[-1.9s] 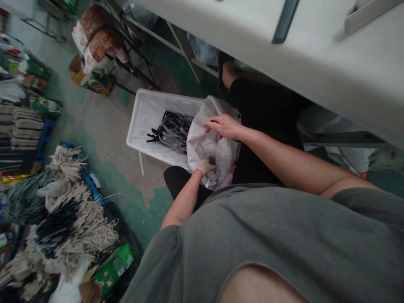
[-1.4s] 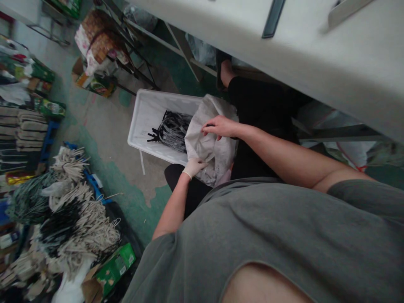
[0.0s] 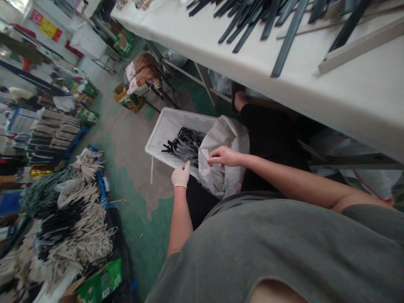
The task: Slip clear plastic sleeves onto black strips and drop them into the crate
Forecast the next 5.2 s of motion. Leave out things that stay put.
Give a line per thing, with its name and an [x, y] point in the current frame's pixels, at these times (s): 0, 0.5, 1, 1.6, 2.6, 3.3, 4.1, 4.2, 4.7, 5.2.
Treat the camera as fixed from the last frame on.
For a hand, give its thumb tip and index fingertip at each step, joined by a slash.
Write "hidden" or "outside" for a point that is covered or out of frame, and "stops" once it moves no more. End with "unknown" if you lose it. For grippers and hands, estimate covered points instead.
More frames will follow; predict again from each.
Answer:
clear plastic sleeve: [195, 172] [204, 150] [206, 135] [207, 141] [207, 144] [219, 148] [190, 150] [186, 150] [215, 165] [202, 161]
left hand: [192, 162]/[192, 170] [213, 154]/[214, 153] [221, 175]/[220, 166] [216, 154]/[216, 155] [216, 160]/[217, 160] [216, 179]/[218, 178] [162, 150]/[165, 154] [161, 147]/[165, 151] [217, 160]/[219, 160] [201, 154]/[201, 156]
right hand: [208, 162]/[210, 166] [207, 148]/[208, 156] [208, 144]/[210, 147] [213, 147]/[215, 150] [211, 147]/[218, 151] [223, 113]/[225, 119] [216, 145]/[212, 141] [214, 155]/[209, 149] [220, 174]/[209, 157] [233, 165]/[238, 170]

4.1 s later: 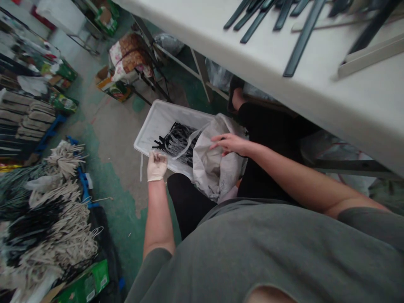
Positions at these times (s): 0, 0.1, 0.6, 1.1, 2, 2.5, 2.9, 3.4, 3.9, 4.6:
clear plastic sleeve: [184, 151] [181, 151] [213, 169] [199, 164] [211, 162] [196, 160] [197, 159] [194, 159] [196, 159] [199, 160]
black strip: hidden hidden [220, 164] [222, 162] [220, 151] [227, 162] [218, 163] [216, 163] [216, 168] [217, 167]
left hand: [153, 149]/[157, 154] [153, 146]/[157, 151] [215, 165]/[216, 163] [198, 157]/[198, 159] [219, 160]/[220, 158] [200, 153]/[203, 158] [202, 154]/[206, 158] [201, 157]/[204, 157] [197, 156]/[200, 157] [200, 159]/[205, 158]
right hand: [214, 148]/[210, 143] [212, 159]/[206, 151] [217, 178]/[205, 159] [231, 170]/[236, 175] [220, 162]/[222, 164] [236, 169]/[242, 180] [228, 168]/[233, 176] [225, 168]/[231, 175] [226, 174]/[232, 182] [226, 173]/[233, 181]

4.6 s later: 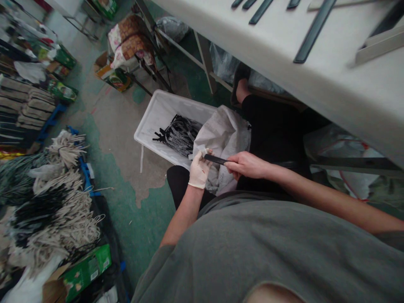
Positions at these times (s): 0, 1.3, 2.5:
clear plastic sleeve: [199, 152] [180, 156] hidden
black strip: [218, 160] [197, 149] [223, 168]
left hand: [201, 151]/[205, 150] [190, 152]/[194, 152] [193, 155]/[197, 154]
right hand: [227, 166]/[233, 174] [204, 156]/[195, 144] [234, 182]/[224, 185]

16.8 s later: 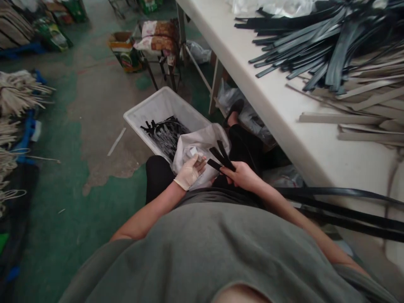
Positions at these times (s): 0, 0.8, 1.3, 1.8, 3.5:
clear plastic sleeve: [193, 154] [195, 158] [197, 148] hidden [183, 157]
bunch of black strips: [226, 164] [228, 168] [226, 157] [226, 148] [207, 169]
left hand: [198, 154]/[200, 157] [204, 156]/[204, 159] [212, 155]/[214, 157] unknown
right hand: [218, 170]/[224, 177] [221, 173]/[225, 179] [223, 163]/[229, 172] [222, 156]/[223, 163] [209, 175]/[213, 179]

